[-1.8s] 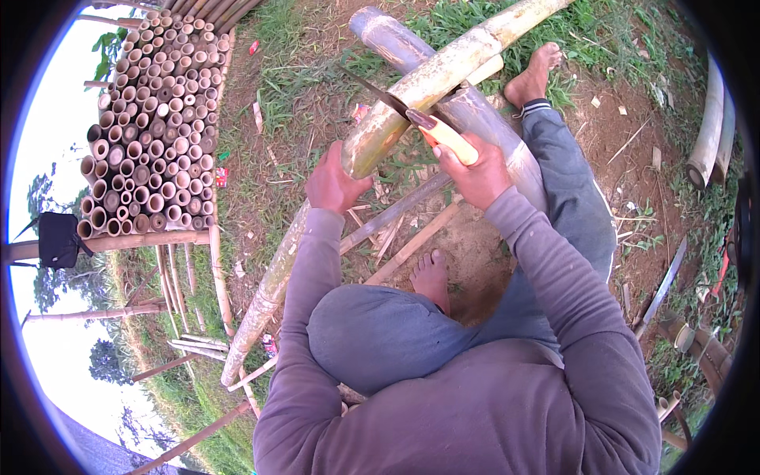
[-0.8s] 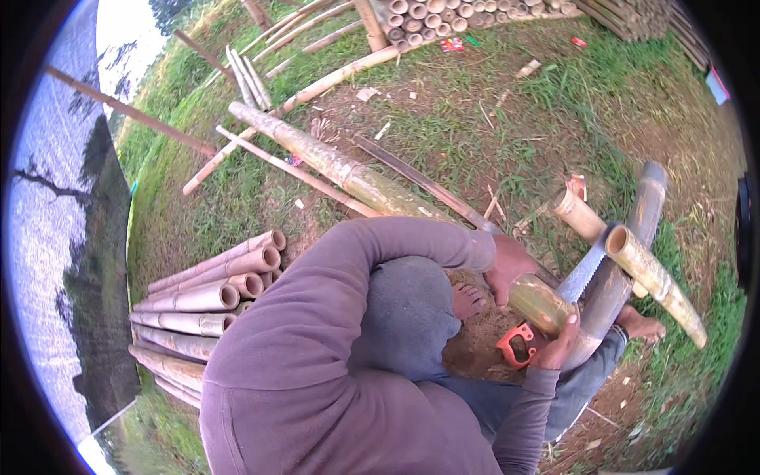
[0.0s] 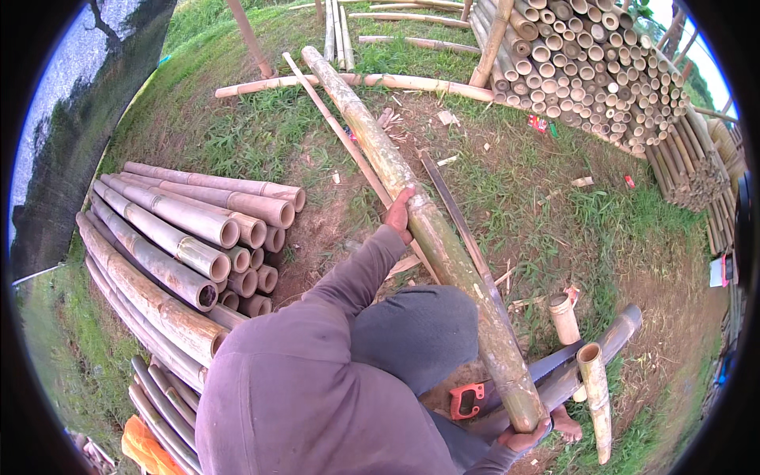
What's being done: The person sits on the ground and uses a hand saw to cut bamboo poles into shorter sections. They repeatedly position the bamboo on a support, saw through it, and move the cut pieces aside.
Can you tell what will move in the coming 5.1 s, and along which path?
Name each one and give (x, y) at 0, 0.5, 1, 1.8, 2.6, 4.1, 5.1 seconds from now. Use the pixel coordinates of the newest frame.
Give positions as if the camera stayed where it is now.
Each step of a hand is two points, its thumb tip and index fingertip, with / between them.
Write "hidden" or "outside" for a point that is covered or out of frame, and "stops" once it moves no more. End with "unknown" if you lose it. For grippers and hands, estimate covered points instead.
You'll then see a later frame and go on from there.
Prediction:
long mottled bamboo pole: (425, 220) (382, 188) (201, 231) (152, 272) (157, 313) hidden hidden
shorter yellowish bamboo section: (597, 401) (597, 401) (597, 401) (597, 401) (597, 401) (598, 399) (522, 271)
flat bamboo slat with dark side: (465, 237) (465, 237) (465, 237) (465, 237) (465, 237) (465, 237) (479, 258)
left hand: (411, 185)/(420, 189) (360, 165)/(374, 162) (132, 199)/(144, 188) (142, 248)/(130, 249) (168, 298)/(153, 308) (569, 355)/(594, 340) (447, 266)/(471, 255)
right hand: (550, 421)/(545, 403) (642, 353)/(629, 339) (504, 292)/(482, 238) (472, 333)/(498, 317) (482, 360)/(492, 354) (490, 379)/(494, 375) (476, 365)/(485, 363)

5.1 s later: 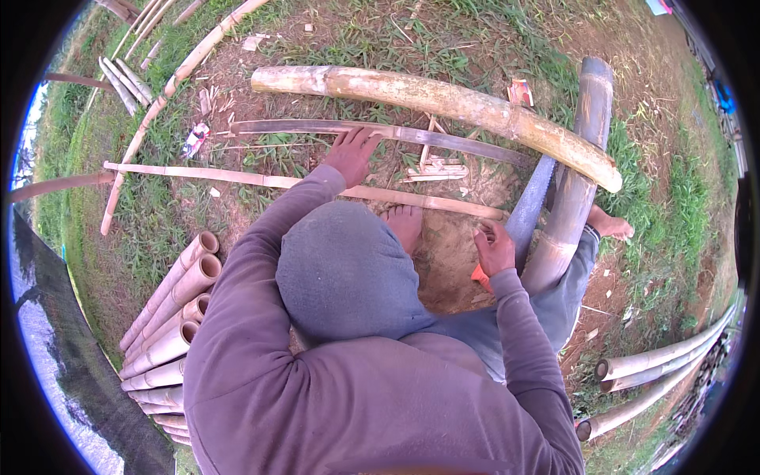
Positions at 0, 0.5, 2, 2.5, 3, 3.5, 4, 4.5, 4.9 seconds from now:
hand saw with orange handle: (520, 223) (520, 223) (520, 223) (514, 227) (515, 236) (512, 296) (566, 236) (565, 219) (569, 212)
flat bamboo slat with dark side: (386, 132) (358, 149) (432, 102) (477, 123) (438, 122) (473, 133) (481, 134) (482, 127) (483, 126)
left hand: (366, 164)/(378, 136) (338, 153)/(348, 143) (417, 125)/(421, 99) (414, 124)/(422, 100) (422, 115)/(426, 96) (411, 110)/(419, 90) stops
right hand: (475, 232)/(483, 222) (488, 201)/(509, 173) (526, 158)/(535, 133) (471, 283)/(486, 271) (480, 275)/(483, 278) (505, 383)/(518, 376) (544, 297)/(538, 292) (546, 274)/(540, 271) (551, 275)/(542, 272)

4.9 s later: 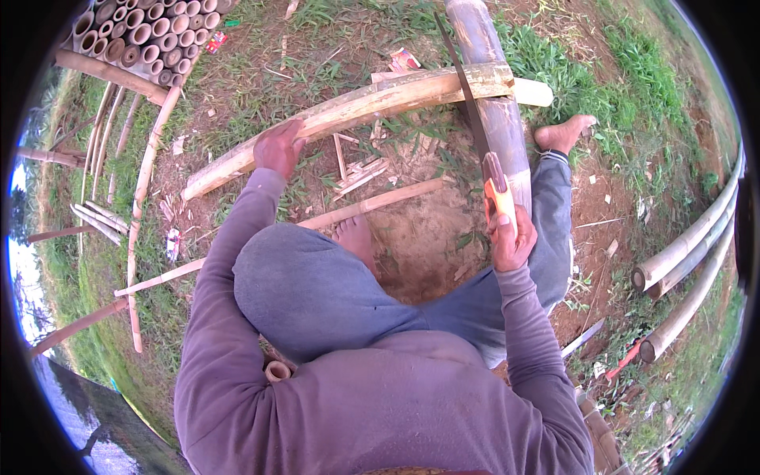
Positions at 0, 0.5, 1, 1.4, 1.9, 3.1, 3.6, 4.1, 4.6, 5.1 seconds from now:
hand saw with orange handle: (482, 142) (480, 126) (493, 124) (577, 145) (553, 113) (532, 106) (532, 106) (532, 106) (527, 109) (531, 99)
shorter yellowish bamboo section: (347, 107) (347, 107) (364, 125) (373, 145) (366, 216) (366, 216) (369, 140) (360, 108) (330, 131) (328, 130)
flat bamboo slat with dark side: (344, 120) (331, 178) (280, 169) stops
gray notched bamboo support with crosspiece: (502, 128) (502, 128) (502, 128) (502, 128) (507, 118) (472, 114) (467, 104) stops
left hand: (303, 140)/(300, 120) (313, 186)/(309, 169) (371, 137)/(372, 93) (380, 165)/(390, 122) (402, 129)/(416, 86) (372, 203)/(388, 156) (337, 170)/(339, 125) (344, 137)/(340, 94) (308, 166)/(311, 123) (342, 144)/(343, 99)
right hand: (502, 215)/(495, 216) (499, 194)/(495, 194) (512, 208)/(522, 199) (575, 213)/(583, 210) (547, 137)/(562, 127) (492, 166)/(520, 140) (542, 177)/(561, 166) (516, 183)/(524, 161) (519, 175)/(524, 152) (545, 180)/(551, 171)

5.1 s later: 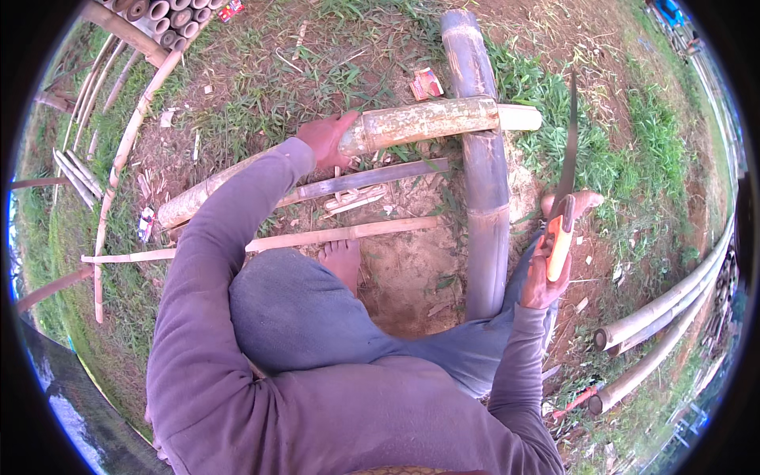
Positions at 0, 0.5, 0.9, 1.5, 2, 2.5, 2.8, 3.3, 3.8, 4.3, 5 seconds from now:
hand saw with orange handle: (564, 196) (497, 198) (480, 186) (458, 169) (462, 202) (457, 134) (452, 205) (450, 212) (455, 210) (456, 205) (444, 127)
left hand: (345, 163)/(357, 113) (432, 112)/(408, 104) (440, 113)/(406, 111) (443, 116)/(407, 112) (442, 114)/(407, 113) (423, 142)/(414, 107) (422, 144)/(413, 109) (421, 143)/(413, 108) (421, 142)/(413, 109) (419, 142)/(411, 110) (427, 143)/(419, 112)
right hand: (541, 249)/(549, 242) (487, 243)/(510, 216) (483, 247)/(498, 221) (478, 236)/(496, 212) (481, 276)/(499, 251) (472, 183)/(487, 163) (481, 285)/(497, 261) (478, 285)/(495, 262) (481, 288)/(495, 263) (481, 282)/(493, 257) (465, 194)/(482, 178)

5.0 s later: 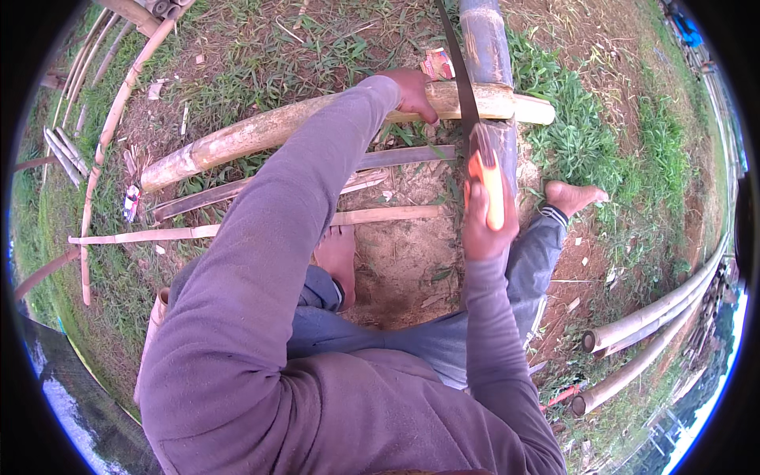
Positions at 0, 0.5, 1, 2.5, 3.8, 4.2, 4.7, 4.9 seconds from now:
hand saw with orange handle: (473, 121) (472, 133) (476, 109) (478, 211) (467, 118) (482, 108) (525, 122) (561, 138)
shorter yellowish bamboo section: (318, 116) (317, 115) (319, 112) (319, 107) (320, 111) (329, 102) (363, 104) (399, 77)
left hand: (434, 126)/(425, 92) (432, 125)/(426, 102) (419, 123)/(424, 86) (419, 120)/(415, 85) (418, 127)/(412, 93) (430, 118)/(431, 84) (434, 123)/(441, 80) (456, 110)/(471, 72)
right hand: (473, 188)/(492, 171) (474, 198)/(488, 178) (480, 170)/(503, 145) (476, 278)/(499, 253) (469, 185)/(492, 163) (489, 177)/(514, 152) (528, 188)/(545, 170) (551, 198)/(569, 183)

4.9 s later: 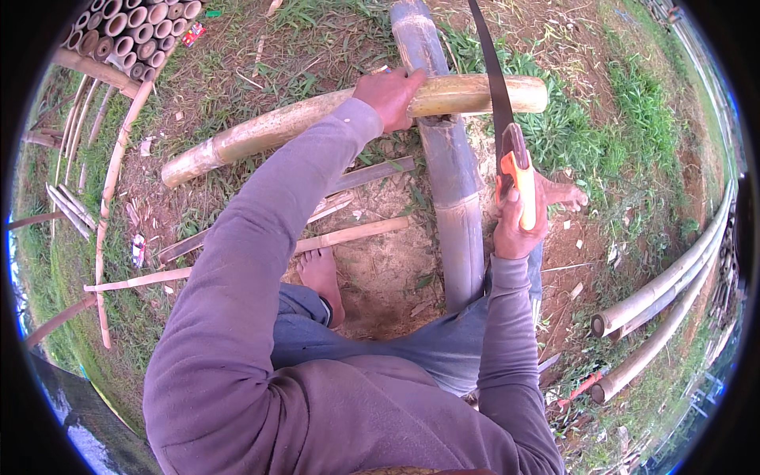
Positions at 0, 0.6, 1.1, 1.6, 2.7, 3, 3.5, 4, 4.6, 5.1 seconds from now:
hand saw with orange handle: (506, 125) (497, 115) (501, 133) (499, 105) (498, 121) (510, 180) (508, 184) (495, 116) (504, 128) (503, 117)
left hand: (405, 123)/(413, 83) (463, 125)/(460, 86) (462, 122)/(456, 81) (461, 118)/(454, 77) (459, 116)/(452, 79) (457, 119)/(449, 84) (458, 119)/(452, 82) (386, 129)/(375, 84) (389, 130)/(383, 89) (391, 124)/(387, 85)
right hand: (507, 188)/(525, 169) (499, 167)/(519, 148) (501, 198)/(519, 179) (499, 161)/(516, 144) (511, 179)/(524, 159) (513, 230)/(530, 208) (509, 234)/(525, 213) (504, 176)/(524, 155) (515, 188)/(530, 169) (514, 170)/(525, 152)

